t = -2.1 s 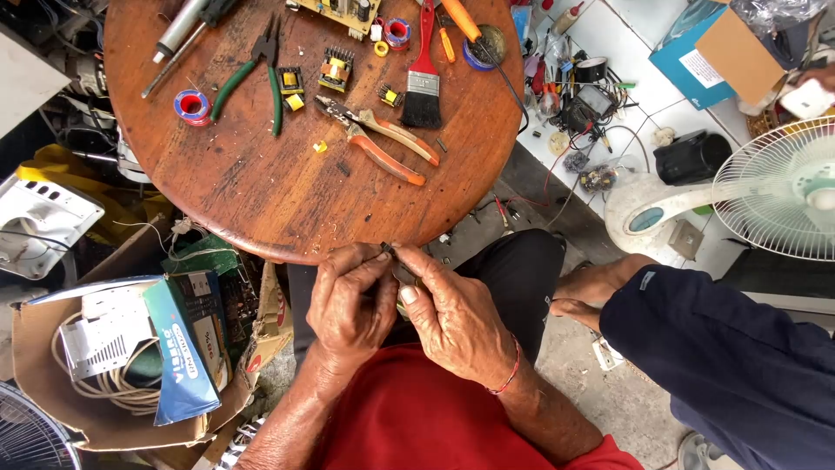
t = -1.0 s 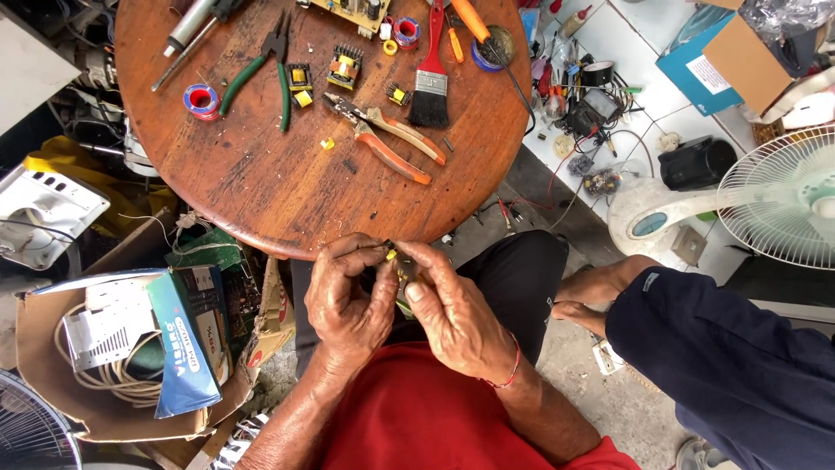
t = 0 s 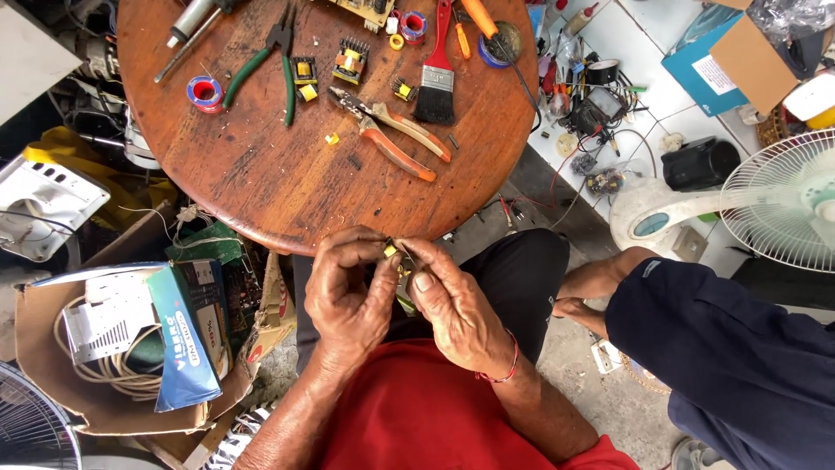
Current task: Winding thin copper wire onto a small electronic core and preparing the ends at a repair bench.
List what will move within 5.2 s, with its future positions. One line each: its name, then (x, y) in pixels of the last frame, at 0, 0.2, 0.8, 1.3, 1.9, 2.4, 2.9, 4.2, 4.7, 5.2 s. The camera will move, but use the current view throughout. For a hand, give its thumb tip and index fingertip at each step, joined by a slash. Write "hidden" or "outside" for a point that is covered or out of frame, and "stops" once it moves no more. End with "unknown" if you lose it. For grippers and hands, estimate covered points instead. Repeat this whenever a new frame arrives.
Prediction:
small black transformer bobbin with yellow tape: (390, 249) (392, 239) (392, 245) (388, 245) (392, 246) (391, 248) (386, 244) (383, 242) (380, 242) (375, 237)
yellow-handled utility knife: (408, 265) (414, 264) (412, 267) (407, 264) (406, 270) (408, 271) (410, 265) (399, 266) (394, 269) (420, 243)
left hand: (392, 252)/(381, 249) (393, 251)/(386, 232) (392, 250)/(385, 241) (391, 256)/(388, 233) (396, 261)/(392, 228) (392, 260)/(393, 236) (392, 258)/(381, 240) (385, 254)/(385, 230) (376, 252)/(395, 236) (366, 247)/(385, 230)
right hand: (420, 276)/(396, 239) (427, 279)/(409, 230) (413, 280)/(401, 236) (408, 268)/(395, 231) (411, 278)/(395, 239) (413, 283)/(397, 248) (420, 281)/(406, 240) (402, 274)/(386, 237) (403, 272)/(383, 234) (431, 262)/(411, 214)

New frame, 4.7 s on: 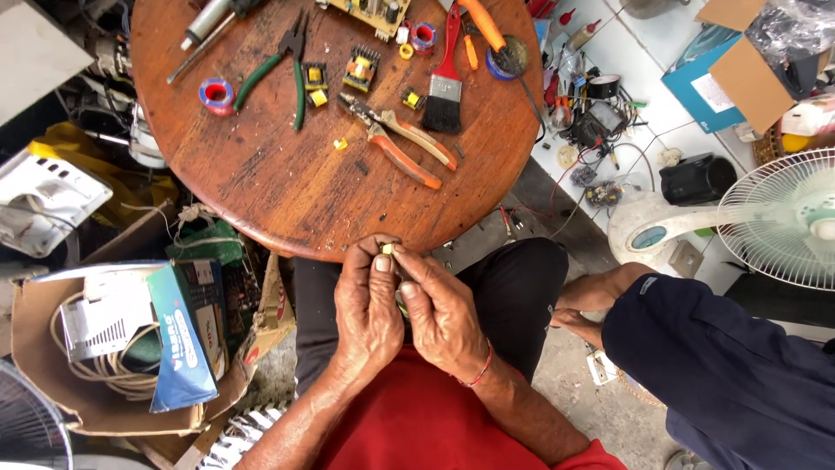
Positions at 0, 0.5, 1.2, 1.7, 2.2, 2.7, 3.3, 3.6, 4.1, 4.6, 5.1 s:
small black transformer bobbin with yellow tape: (388, 248) (382, 243) (388, 255) (386, 254) (399, 262) (402, 267) (402, 266) (400, 265) (393, 262) stops
yellow-handled utility knife: (401, 275) (427, 250) (433, 274) (447, 275) (438, 275) (456, 276) (433, 297) (426, 293) (452, 281) (433, 282) (415, 284)
left hand: (383, 258)/(401, 242) (373, 253)/(391, 236) (387, 260)/(390, 239) (386, 267)/(382, 245) (397, 271)/(399, 250) (395, 273)/(404, 248) (401, 270)/(402, 249) (404, 275)/(404, 256) (403, 276)/(409, 259) (383, 268)/(391, 251) (388, 264)/(392, 245)
right hand: (410, 278)/(391, 241) (438, 270)/(418, 221) (397, 260)/(397, 251) (415, 262)/(414, 249) (407, 266)/(413, 245) (428, 260)/(427, 247) (406, 277)/(407, 265) (402, 274)/(404, 264) (436, 264)/(438, 252) (414, 295)/(413, 251) (418, 290)/(410, 256)

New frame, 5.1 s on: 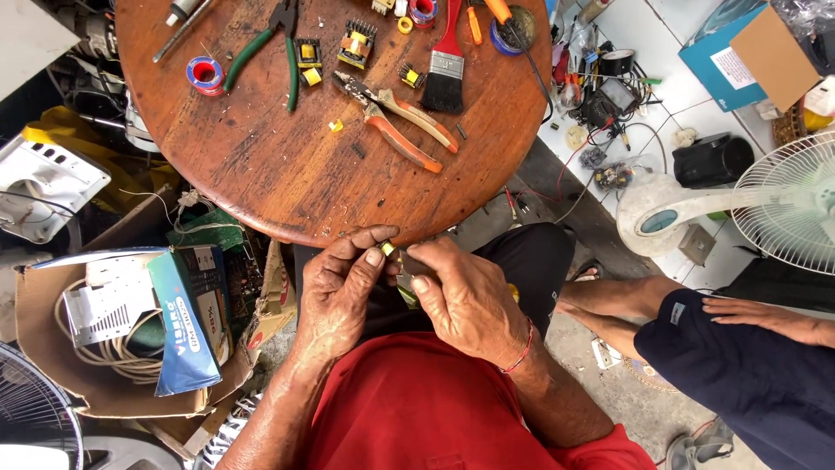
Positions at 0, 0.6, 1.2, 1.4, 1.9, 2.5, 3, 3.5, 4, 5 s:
yellow-handled utility knife: (414, 273) (406, 266) (399, 267) (396, 266) (398, 264) (397, 264) (393, 264) (392, 265) (394, 267) (398, 268)
left hand: (386, 251)/(391, 231) (378, 248)/(386, 222) (392, 239)/(387, 217) (376, 248)/(377, 231) (382, 251)/(377, 232) (374, 244)/(373, 229) (374, 246)/(364, 221) (370, 248)/(369, 242) (370, 248)/(369, 242) (378, 249)/(371, 249)
right hand: (416, 278)/(408, 244) (407, 277)/(394, 248) (405, 276)/(391, 250) stops

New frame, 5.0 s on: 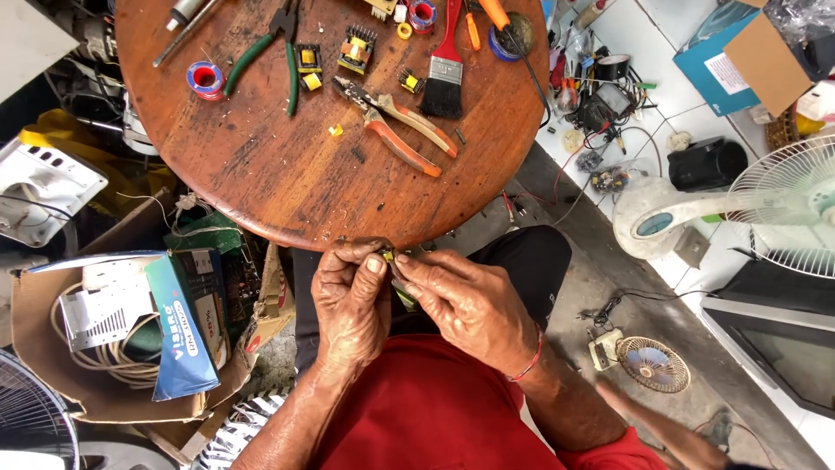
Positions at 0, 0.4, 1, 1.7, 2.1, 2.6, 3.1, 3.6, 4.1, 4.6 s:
yellow-handled utility knife: (398, 273) (396, 272) (403, 276) (401, 281) (416, 291) (416, 279) (412, 276) (407, 279) stops
left hand: (377, 253)/(370, 253) (381, 253)/(373, 251) (380, 257)/(373, 254) (385, 261)/(374, 254) (390, 263)/(381, 260) (383, 265)/(374, 260) (392, 257)/(378, 248) (393, 269)/(382, 264) (389, 261)/(382, 255) (387, 265)/(378, 263)
right hand: (410, 280)/(386, 255) (404, 277)/(387, 255) (413, 282)/(391, 260) (412, 286)/(394, 261) (430, 283)/(405, 258) (417, 288)/(403, 245) (403, 283)/(398, 245) (404, 283)/(393, 251) (408, 287)/(397, 250) (403, 285)/(390, 251)

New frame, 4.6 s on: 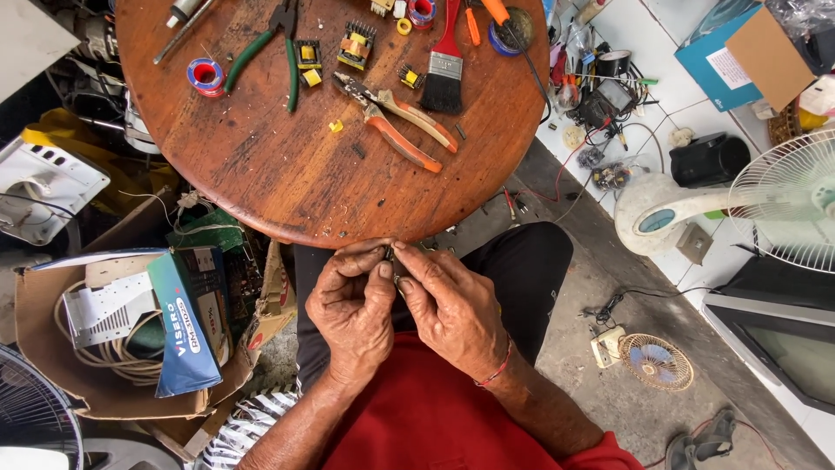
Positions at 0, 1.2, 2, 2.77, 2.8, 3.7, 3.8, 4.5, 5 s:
yellow-handled utility knife: (403, 272) (417, 274) (455, 323) (451, 311) (451, 310) (411, 263) stops
thin strip of yellow tape: hidden hidden (409, 259) (413, 244) (413, 244) (350, 207) stops
left hand: (387, 260)/(378, 258) (398, 263)/(388, 236) (386, 263)/(405, 250) (386, 263)/(393, 247) (384, 264)/(391, 249) (369, 248)/(374, 245) (368, 246)/(375, 245) (371, 242)/(385, 243) (397, 257)/(393, 241)
right hand: (403, 280)/(390, 245) (415, 277)/(399, 244) (444, 280)/(411, 252) (446, 267)/(420, 236) (446, 267)/(420, 235) (404, 275)/(402, 240) (401, 277)/(398, 241) (399, 277)/(390, 245) (406, 274)/(397, 246)

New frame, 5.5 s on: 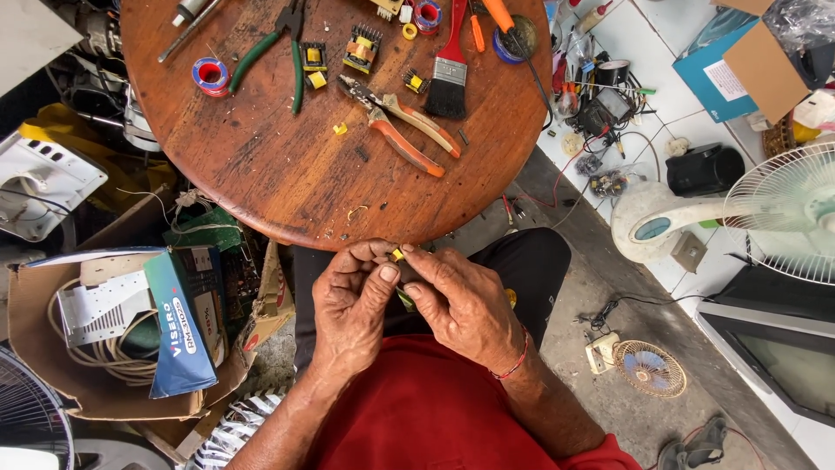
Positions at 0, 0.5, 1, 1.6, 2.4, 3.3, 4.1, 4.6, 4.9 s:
small black transformer bobbin with yellow tape: (397, 255) (395, 259) (395, 262) (396, 269) (392, 270) (396, 273) (400, 256) stops
yellow-handled utility knife: (410, 274) (410, 280) (410, 284) (416, 288) (415, 289) (414, 293) (415, 275) stops
left hand: (399, 264)/(391, 244) (414, 269)/(398, 244) (402, 274)/(391, 256) (397, 283)/(389, 264) (391, 262)/(390, 273) (393, 256)/(402, 272) (408, 268)/(407, 241) (413, 271)/(406, 242) (404, 269)/(400, 244)
right hand: (409, 282)/(397, 247) (413, 292)/(399, 256) (423, 285)/(403, 255) (415, 297)/(400, 256) (412, 295)/(395, 259) (414, 303)/(399, 275) (413, 284)/(407, 252) (414, 289)/(407, 254) (414, 292)/(406, 257)

